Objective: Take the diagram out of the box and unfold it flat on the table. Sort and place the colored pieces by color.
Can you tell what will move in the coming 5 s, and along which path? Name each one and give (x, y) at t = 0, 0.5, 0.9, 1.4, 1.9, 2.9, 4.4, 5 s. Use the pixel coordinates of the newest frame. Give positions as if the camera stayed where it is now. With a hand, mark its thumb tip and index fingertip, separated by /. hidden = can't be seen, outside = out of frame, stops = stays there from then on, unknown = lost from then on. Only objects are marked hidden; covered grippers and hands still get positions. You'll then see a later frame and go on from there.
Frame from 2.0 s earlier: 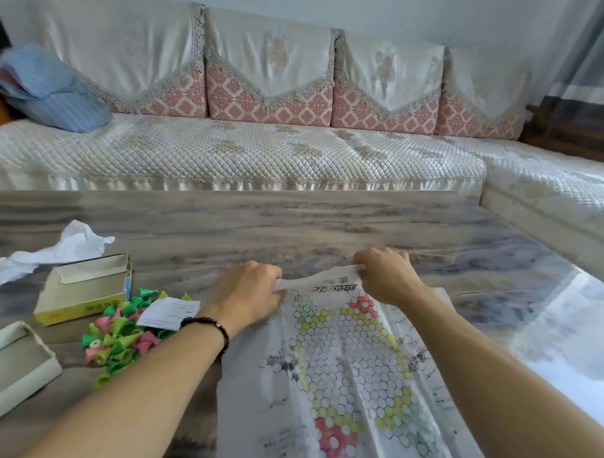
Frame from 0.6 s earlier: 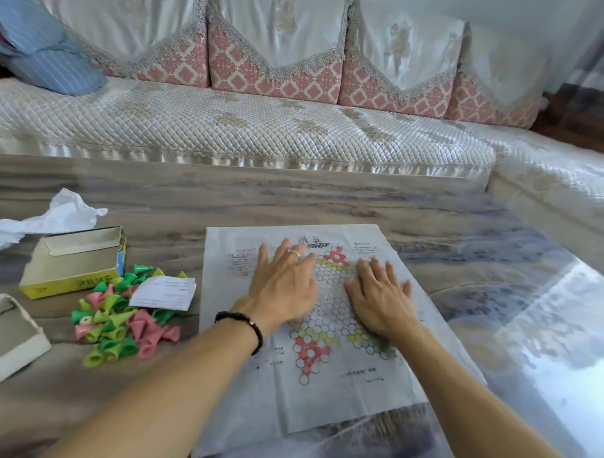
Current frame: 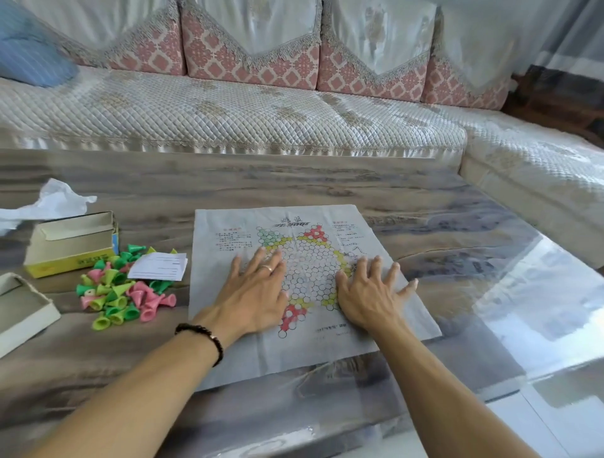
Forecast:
small white paper slip: (158, 266) (158, 266) (158, 266) (159, 264) (146, 236) stops
bunch of pink cone pieces: (149, 300) (149, 300) (149, 300) (149, 300) (149, 300) (144, 313) (134, 338) (13, 407)
left hand: (288, 283)/(285, 255) (278, 317)/(259, 271) (241, 327)/(230, 296) (97, 317)/(91, 286) (109, 298)/(109, 258) (113, 330)/(126, 293) (119, 330)/(132, 323) (7, 435)/(10, 372)
right hand: (341, 269)/(362, 254) (309, 284)/(325, 257) (294, 288)/(307, 263) (166, 267)/(174, 248) (161, 230)/(174, 220) (140, 321)/(147, 306) (139, 337)/(142, 330) (2, 413)/(30, 380)

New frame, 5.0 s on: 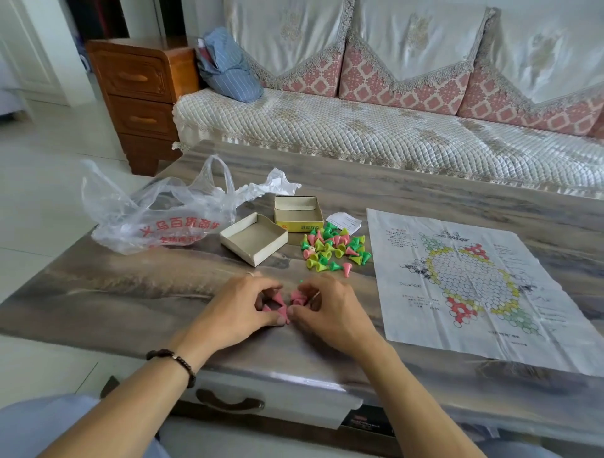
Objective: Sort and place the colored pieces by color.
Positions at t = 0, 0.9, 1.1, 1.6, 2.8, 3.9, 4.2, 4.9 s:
bunch of pink cone pieces: (285, 304) (298, 303) (271, 299) (173, 287) (194, 276) (194, 276) (194, 276) (190, 293)
left hand: (290, 318)/(288, 282) (293, 317)/(303, 281) (270, 313)/(275, 292) (186, 296)/(187, 276) (311, 237)/(326, 230) (311, 230)/(316, 227) (269, 250)/(270, 247) (191, 304)/(194, 289)
right hand: (289, 303)/(298, 291) (300, 311)/(299, 298) (273, 304)/(275, 297) (183, 297)/(192, 267) (348, 238)/(335, 230) (348, 228)/(344, 224) (296, 243)/(291, 241) (214, 298)/(210, 286)

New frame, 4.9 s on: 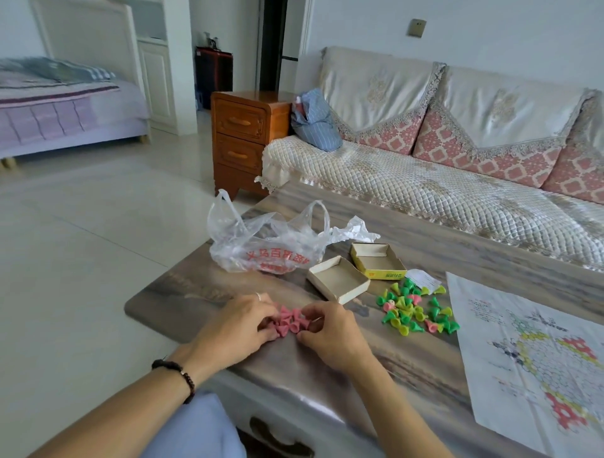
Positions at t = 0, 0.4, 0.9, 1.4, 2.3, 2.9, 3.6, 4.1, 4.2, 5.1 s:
left hand: (283, 331)/(286, 317) (297, 327)/(299, 304) (401, 302)/(404, 291) (390, 305)/(398, 303) (406, 284)/(414, 280) (413, 290)/(426, 296) (400, 288)/(407, 286) (282, 309)/(287, 307) (275, 308)/(282, 308) (276, 330)/(283, 303)
right hand: (303, 330)/(300, 318) (320, 325)/(323, 302) (435, 321)/(441, 313) (429, 326)/(424, 328) (412, 295)/(416, 301) (449, 294)/(444, 298) (428, 291)/(426, 296) (315, 301)/(311, 304) (308, 306)/(303, 310) (319, 327)/(311, 301)

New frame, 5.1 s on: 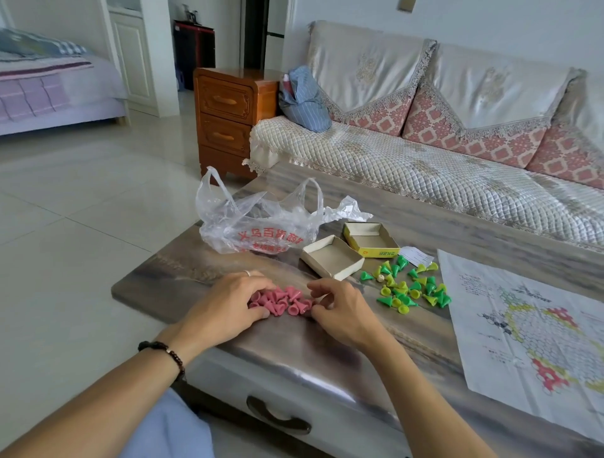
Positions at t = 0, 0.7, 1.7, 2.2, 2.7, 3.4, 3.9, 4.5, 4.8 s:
bunch of green cone pieces: (400, 299) (400, 299) (398, 342) stops
left hand: (272, 309)/(278, 282) (397, 309)/(398, 288) (402, 348)/(402, 329) (386, 311)/(391, 305) (368, 271)/(372, 276) (378, 263)/(386, 262) (397, 267)/(401, 263) (381, 331)/(386, 329) (395, 350)/(395, 332)
right hand: (315, 305)/(307, 280) (423, 309)/(405, 288) (410, 346)/(404, 333) (420, 324)/(418, 308) (419, 280)/(402, 272) (408, 272)/(402, 261) (405, 261)/(406, 263) (422, 333)/(428, 337) (419, 336)/(421, 345)

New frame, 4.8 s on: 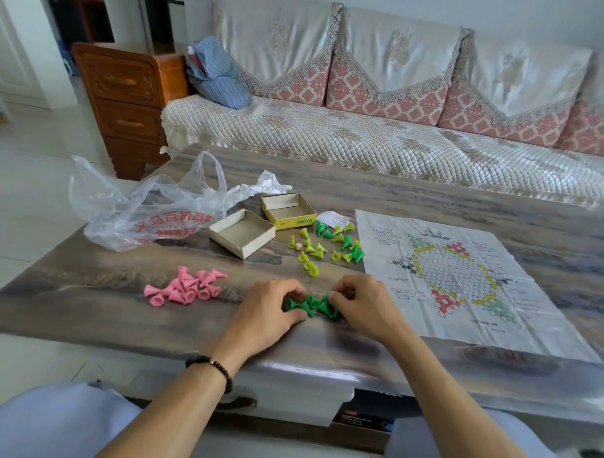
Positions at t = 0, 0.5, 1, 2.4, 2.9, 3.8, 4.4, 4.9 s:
left hand: (309, 311)/(308, 294) (303, 312)/(298, 292) (306, 312)/(302, 275) (331, 235)/(336, 231) (328, 246)/(332, 240) (295, 318)/(299, 279) (305, 311)/(301, 270) (319, 236)/(318, 225)
right hand: (331, 292)/(333, 300) (331, 289)/(336, 300) (332, 288)/(334, 298) (358, 252)/(348, 244) (351, 257)/(349, 253) (329, 325)/(325, 310) (340, 296)/(339, 287) (356, 242)/(353, 230)

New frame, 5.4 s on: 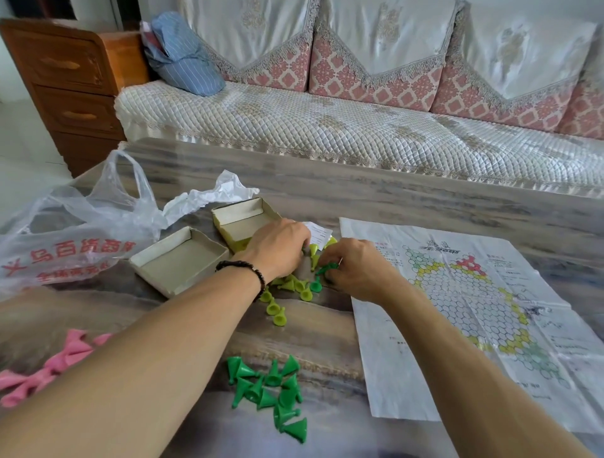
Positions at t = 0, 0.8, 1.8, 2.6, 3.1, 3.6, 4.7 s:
bunch of yellow cone pieces: (288, 288) (288, 288) (288, 288) (288, 288) (292, 264) (307, 266) (296, 272)
left hand: (298, 248)/(306, 248) (322, 278)/(327, 278) (231, 407)/(238, 385) (240, 274)/(261, 248) (267, 252)/(275, 249) (288, 279)/(280, 261) (264, 296)/(261, 248)
right hand: (332, 269)/(317, 263) (349, 278)/(339, 268) (311, 376)/(296, 356) (271, 318)/(255, 278) (299, 280)/(289, 268) (320, 286)/(321, 262) (293, 288)/(288, 253)

